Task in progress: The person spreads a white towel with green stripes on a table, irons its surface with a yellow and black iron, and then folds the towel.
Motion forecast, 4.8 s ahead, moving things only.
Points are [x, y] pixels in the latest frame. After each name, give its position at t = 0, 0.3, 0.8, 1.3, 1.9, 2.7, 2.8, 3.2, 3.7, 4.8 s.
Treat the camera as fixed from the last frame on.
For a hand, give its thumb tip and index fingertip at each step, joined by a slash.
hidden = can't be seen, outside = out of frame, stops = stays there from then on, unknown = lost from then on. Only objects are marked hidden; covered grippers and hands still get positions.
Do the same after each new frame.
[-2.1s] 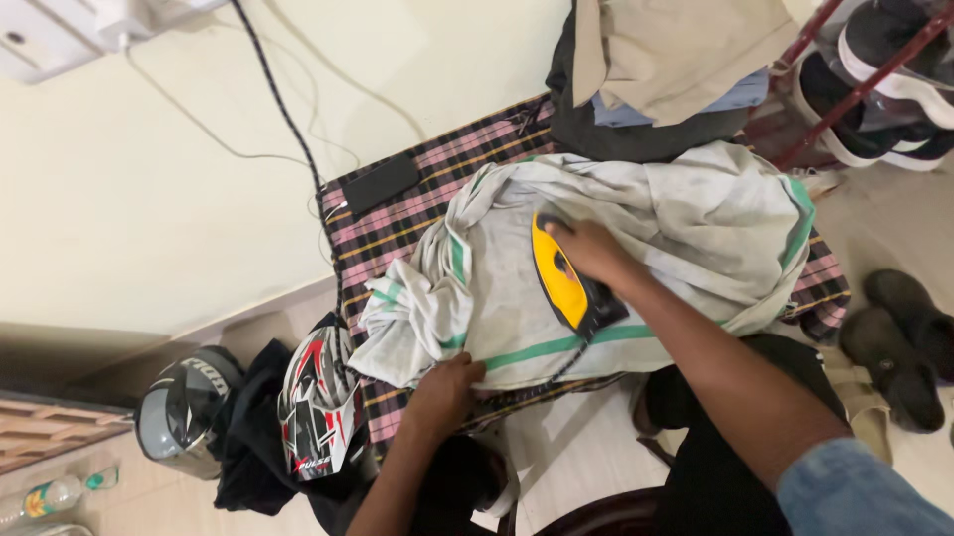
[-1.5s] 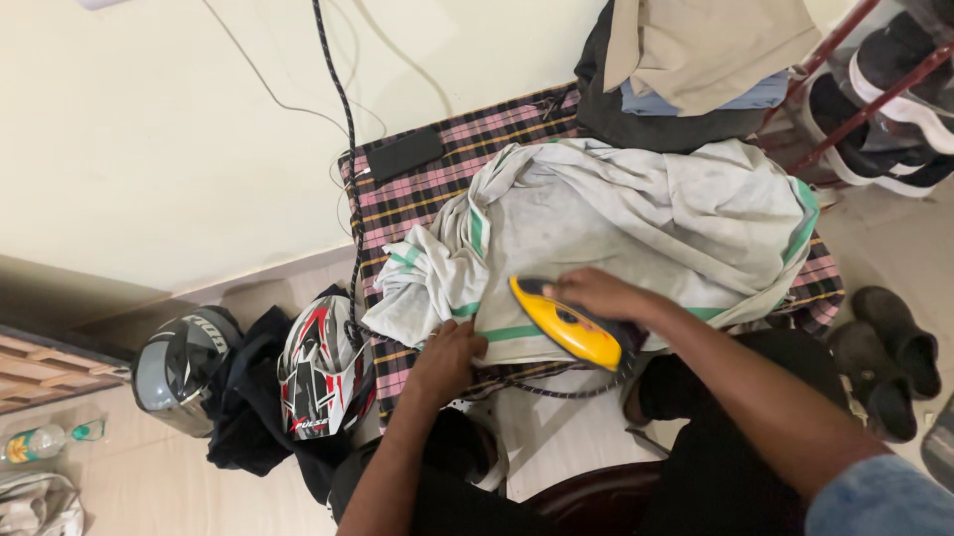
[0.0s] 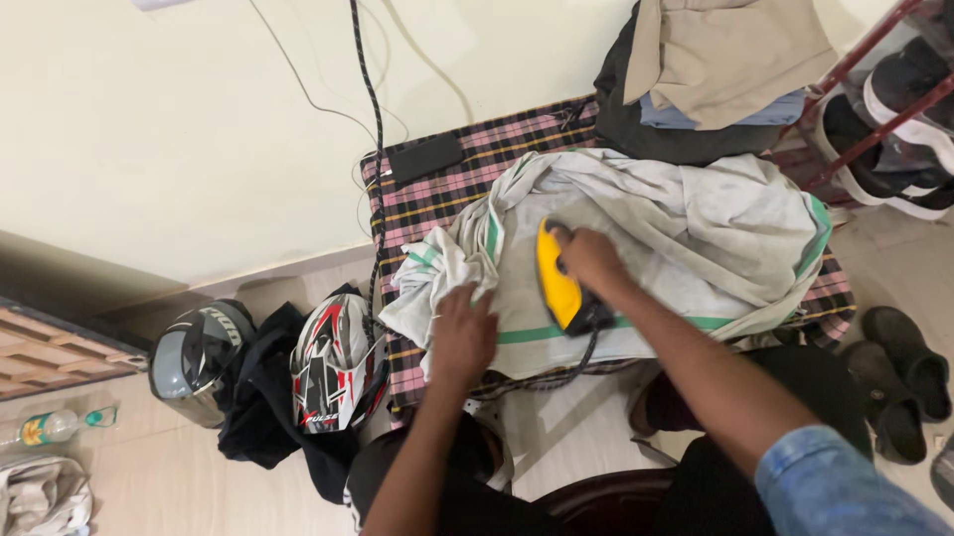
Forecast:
yellow and black iron: [569, 281] [607, 317] [564, 247] [520, 305] [502, 355] [599, 264] [603, 257] [515, 355] [593, 291] [620, 340]
white towel with green stripes: [611, 261] [614, 265] [603, 255] [591, 260] [598, 263] [616, 255] [616, 255] [616, 255] [616, 255] [615, 266]
left hand: [497, 319]/[491, 296] [520, 305]/[503, 275] [468, 273]/[450, 237] [447, 267]/[443, 232] [448, 272]/[454, 252] [517, 284]/[492, 247] [524, 290]/[495, 248] [476, 264]/[470, 246] [476, 260]/[473, 243] [522, 380]/[517, 368]
right hand: [551, 233]/[566, 250] [595, 267]/[610, 293] [550, 192]/[553, 213] [501, 255]/[516, 279] [487, 307]/[506, 326] [589, 210]/[605, 233] [599, 203]/[612, 228] [491, 309]/[509, 326] [582, 242]/[596, 265] [612, 350]/[601, 331]

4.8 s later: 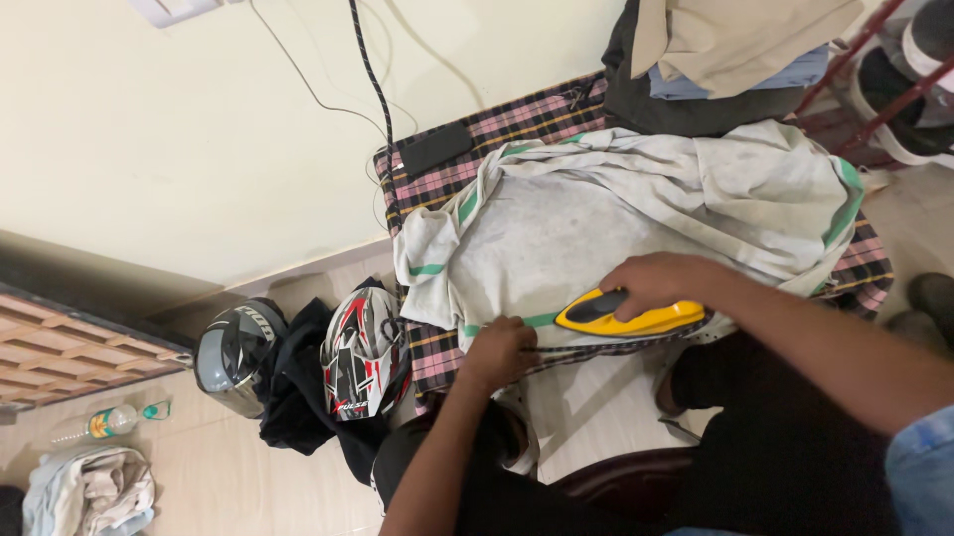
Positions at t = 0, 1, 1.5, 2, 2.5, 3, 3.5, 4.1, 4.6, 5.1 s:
yellow and black iron: [632, 311] [643, 302] [562, 328] [632, 262] [555, 232] [606, 229] [562, 322] [492, 113] [462, 150] [431, 164]
left hand: [533, 354]/[529, 342] [498, 351]/[483, 351] [466, 322]/[452, 329] [481, 280]/[464, 297] [459, 252]/[449, 271] [454, 261]/[446, 264] [386, 250]/[376, 239] [447, 265]/[424, 226] [470, 283]/[482, 267] [446, 263]/[448, 253]
right hand: [624, 322]/[613, 303] [634, 315]/[621, 298] [550, 335]/[549, 317] [607, 245]/[623, 236] [529, 217]/[545, 217] [593, 193]/[609, 192] [549, 280]/[573, 278] [478, 141]/[493, 128] [450, 190]/[472, 160] [439, 200]/[458, 179]

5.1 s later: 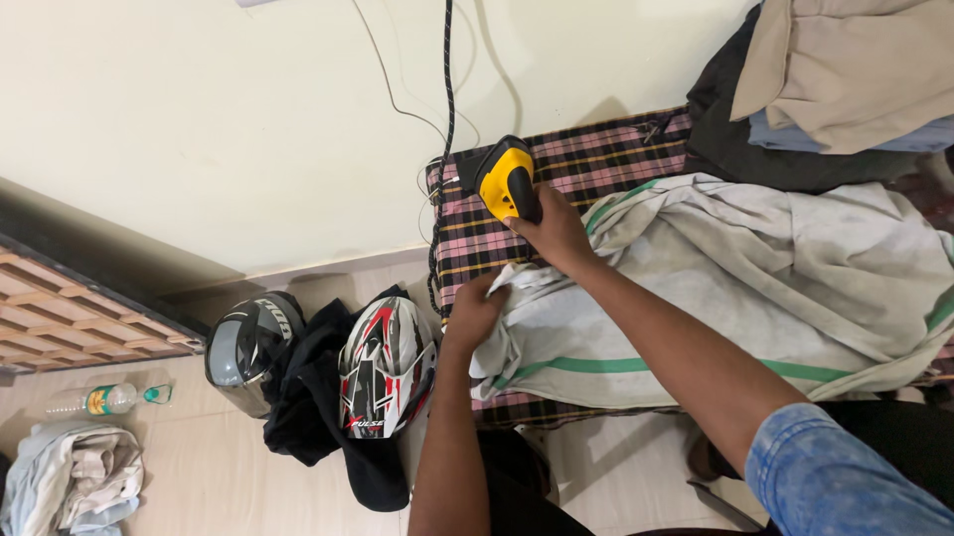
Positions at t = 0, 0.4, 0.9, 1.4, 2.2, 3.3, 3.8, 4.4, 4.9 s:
white towel with green stripes: [715, 295] [719, 296] [681, 304] [726, 306] [732, 309] [913, 115] [820, 205] [738, 245] [731, 244]
left hand: [507, 289]/[509, 277] [484, 276]/[483, 261] [572, 374]/[562, 351] [585, 402]/[584, 390] [630, 409]/[626, 401] outside [514, 207]/[542, 189] [539, 329]/[540, 325] [512, 310]/[508, 304]
right hand: [508, 221]/[531, 201] [541, 223]/[554, 206] [671, 356]/[670, 353] [684, 397]/[673, 376] [720, 359]/[715, 334] outside outside [779, 370]/[780, 349] [779, 363]/[776, 341]

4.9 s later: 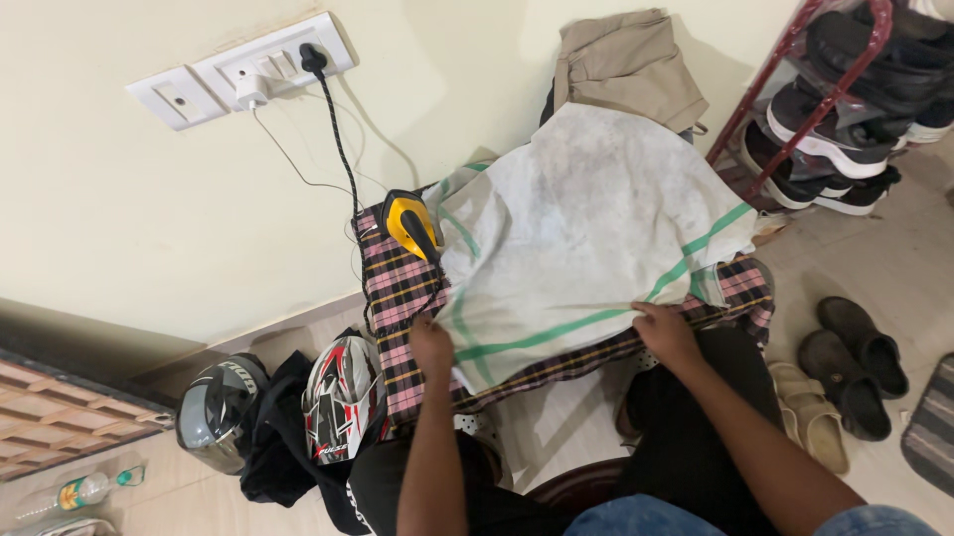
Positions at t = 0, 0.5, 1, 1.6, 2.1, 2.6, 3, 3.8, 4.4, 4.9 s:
left hand: [436, 324]/[433, 320] [455, 345]/[432, 318] [446, 360]/[426, 326] [447, 304]/[435, 286] [459, 264]/[457, 266] [481, 280]/[457, 263] [497, 333]/[469, 302] [496, 351]/[475, 312] [499, 351]/[481, 315] [514, 363]/[526, 342]
right hand: [637, 320]/[634, 304] [630, 310]/[627, 301] [615, 334]/[621, 306] [593, 284]/[592, 277] [581, 254]/[579, 236] [561, 286]/[563, 241] [616, 336]/[589, 315] [640, 312]/[627, 291] [661, 315]/[647, 307] [611, 343]/[595, 327]

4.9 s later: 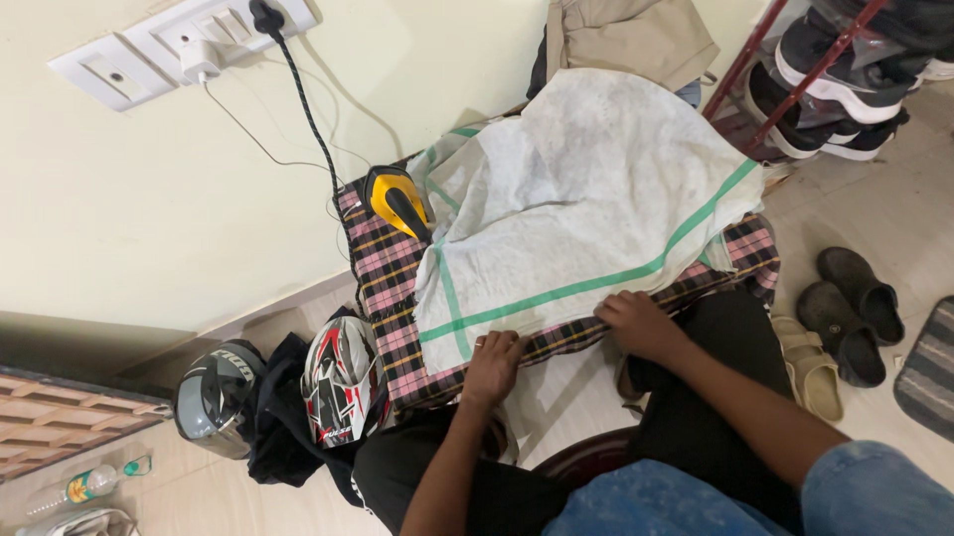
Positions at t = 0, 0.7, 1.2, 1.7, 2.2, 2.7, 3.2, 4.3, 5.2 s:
yellow and black iron: [398, 203] [398, 203] [379, 202] [510, 179] [606, 281] [516, 319] [521, 325] [480, 341] [545, 315]
left hand: [515, 357]/[526, 334] [547, 368]/[537, 329] [552, 369]/[547, 336] [549, 371]/[542, 325] [541, 361]/[528, 332] [416, 355]/[415, 362] [422, 364]/[418, 366] [397, 356]/[396, 355] [463, 342]/[468, 320]
right hand: [616, 330]/[598, 314] [492, 295]/[492, 284] [378, 216]/[384, 219] [513, 196]/[510, 181] [580, 288]/[603, 274] [503, 340]/[503, 317] [513, 344]/[512, 325] [469, 352]/[470, 344] [538, 325]/[536, 316]

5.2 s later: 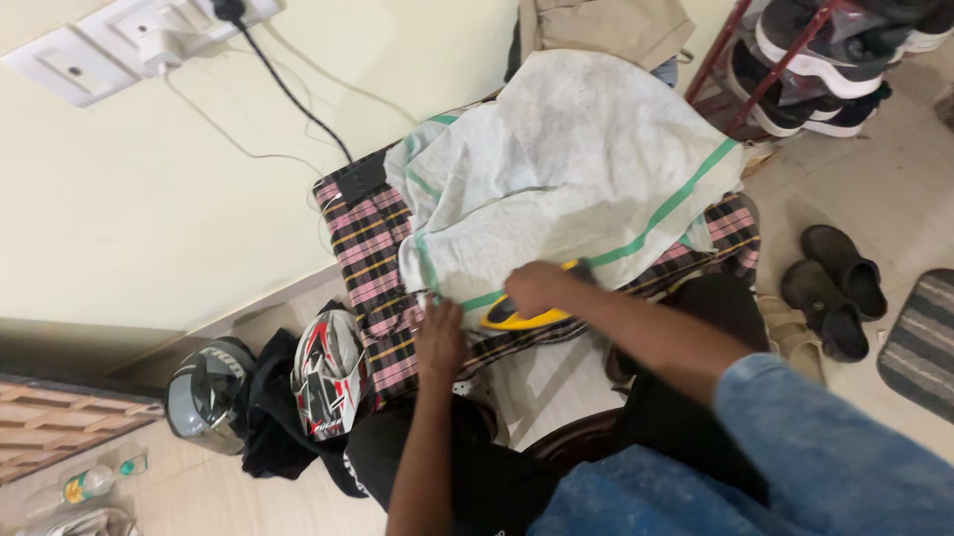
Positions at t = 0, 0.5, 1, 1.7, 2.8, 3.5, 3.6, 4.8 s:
yellow and black iron: [537, 302] [583, 268] [543, 300] [569, 258] [526, 258] [461, 319] [459, 315] [451, 323]
white towel with green stripes: [563, 186] [568, 185] [568, 187] [562, 189] [558, 198] [566, 192] [563, 190] [583, 195]
left hand: [455, 332]/[459, 310] [437, 340]/[444, 323] [446, 340]/[442, 330] [433, 353]/[426, 350] [415, 283]/[404, 288] [403, 288]/[392, 274] [401, 288]/[390, 275] [429, 210]/[424, 207]
right hand: [529, 312]/[527, 304] [580, 275]/[573, 264] [530, 315]/[535, 298] [536, 231]/[556, 223] [497, 229]/[513, 228] [432, 290]/[448, 283] [428, 283]/[446, 277] [430, 300]/[448, 292]

